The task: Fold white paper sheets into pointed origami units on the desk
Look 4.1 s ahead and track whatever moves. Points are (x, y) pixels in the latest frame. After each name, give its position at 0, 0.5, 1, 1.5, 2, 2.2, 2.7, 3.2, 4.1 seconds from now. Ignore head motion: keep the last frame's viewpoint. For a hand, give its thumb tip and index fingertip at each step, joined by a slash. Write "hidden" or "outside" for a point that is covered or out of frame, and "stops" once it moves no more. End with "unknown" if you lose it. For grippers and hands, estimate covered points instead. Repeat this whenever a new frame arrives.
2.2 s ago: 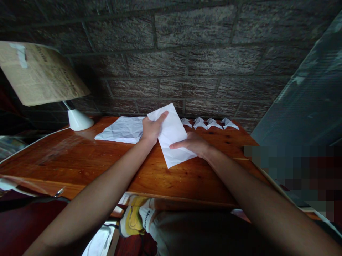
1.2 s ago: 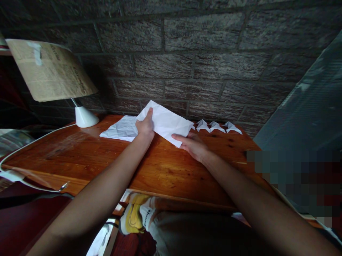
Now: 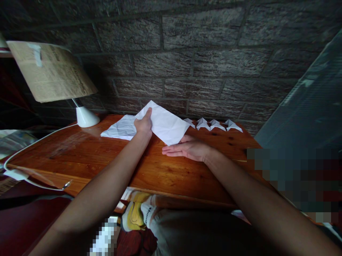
creased white paper sheet: (164, 123) (162, 123) (166, 117) (174, 119) (176, 121) (174, 124) (182, 131) (193, 116) (196, 111)
left hand: (151, 107)/(146, 111) (151, 105)/(146, 109) (158, 106)/(158, 106) (180, 120)/(177, 117) (180, 124)/(180, 118) (175, 117)/(174, 116) (184, 126)/(185, 124) (184, 126)/(183, 127) (176, 119)/(171, 122)
right hand: (167, 149)/(165, 144) (178, 130)/(177, 132) (185, 128)/(187, 127) (187, 125)/(190, 125) (187, 126)/(189, 126) (185, 130)/(187, 128) (190, 125)/(191, 127) (202, 113)/(203, 119) (200, 114)/(204, 124)

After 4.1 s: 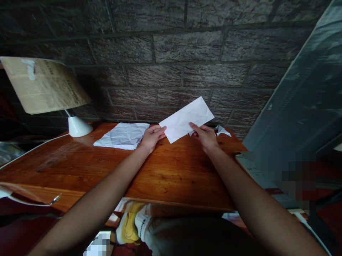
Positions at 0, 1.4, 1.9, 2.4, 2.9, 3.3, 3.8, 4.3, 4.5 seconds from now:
creased white paper sheet: (186, 119) (183, 123) (178, 124) (179, 124) (183, 123) (185, 124) (181, 132) (172, 128) (172, 128)
left hand: (168, 127)/(163, 130) (162, 121)/(162, 125) (161, 122)/(161, 125) (159, 122)/(156, 133) (163, 125)/(163, 134) (168, 129)/(168, 133) (170, 133)/(172, 131) (168, 127)/(170, 127) (168, 126)/(169, 127)
right hand: (190, 122)/(194, 131) (184, 127)/(190, 135) (177, 129)/(181, 137) (180, 128)/(183, 135) (186, 126)/(190, 131) (189, 125)/(193, 131) (186, 129)/(189, 135) (178, 142)/(180, 146) (177, 143)/(178, 146)

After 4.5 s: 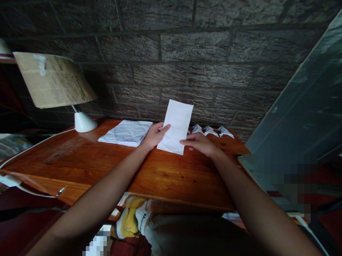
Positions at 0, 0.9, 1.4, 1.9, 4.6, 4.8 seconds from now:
creased white paper sheet: (175, 127) (172, 124) (170, 124) (168, 124) (173, 126) (173, 127)
left hand: (172, 125)/(173, 127) (168, 122)/(169, 123) (168, 122)/(171, 124) (165, 119)/(167, 123) (170, 123)/(171, 123) (170, 124)/(172, 123)

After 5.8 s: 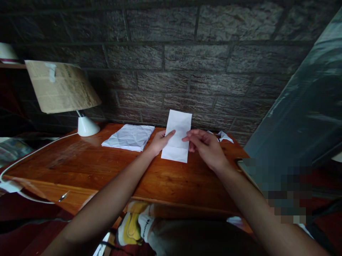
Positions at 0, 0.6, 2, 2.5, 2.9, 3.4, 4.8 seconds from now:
creased white paper sheet: (177, 136) (179, 139) (179, 140) (179, 141) (179, 141) (179, 140) (176, 153)
right hand: (188, 134)/(187, 136) (200, 135)/(206, 141) (197, 134)/(198, 136) (201, 130)/(199, 135) (199, 133)/(197, 133) (201, 130)/(204, 138) (184, 148)/(182, 149)

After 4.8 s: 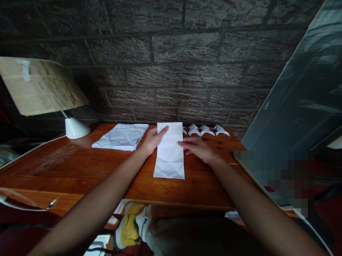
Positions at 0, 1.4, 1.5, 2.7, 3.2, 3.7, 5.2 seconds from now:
creased white paper sheet: (170, 149) (171, 156) (171, 156) (175, 154) (177, 144) (178, 146) (177, 154)
left hand: (168, 127)/(170, 129) (174, 131)/(174, 133) (174, 131)/(174, 133) (180, 140)/(179, 141) (175, 135)/(176, 135) (178, 140)/(180, 139) (174, 132)/(175, 134)
right hand: (177, 144)/(176, 145) (182, 135)/(182, 139) (182, 135)/(182, 139) (187, 130)/(187, 131) (179, 142)/(178, 140) (182, 135)/(181, 133) (180, 141)/(179, 136)

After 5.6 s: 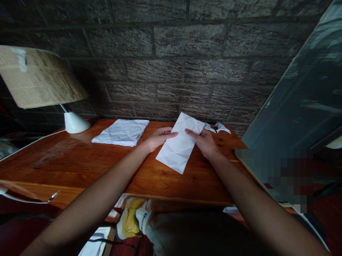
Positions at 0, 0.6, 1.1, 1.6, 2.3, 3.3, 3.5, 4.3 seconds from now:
creased white paper sheet: (180, 143) (178, 140) (175, 145) (170, 173) (171, 157) (167, 146) (174, 153) (179, 154)
left hand: (179, 134)/(179, 134) (176, 131)/(176, 127) (172, 133)/(174, 132) (178, 139)/(178, 136) (178, 146)/(178, 146) (170, 131)/(171, 133) (175, 138)/(174, 139) (178, 141)/(176, 143)
right hand: (185, 130)/(186, 128) (188, 132)/(189, 127) (201, 120)/(197, 123) (184, 145)/(181, 141) (185, 141)/(187, 140) (184, 145)/(182, 143) (182, 142)/(183, 144) (179, 143)/(180, 143)

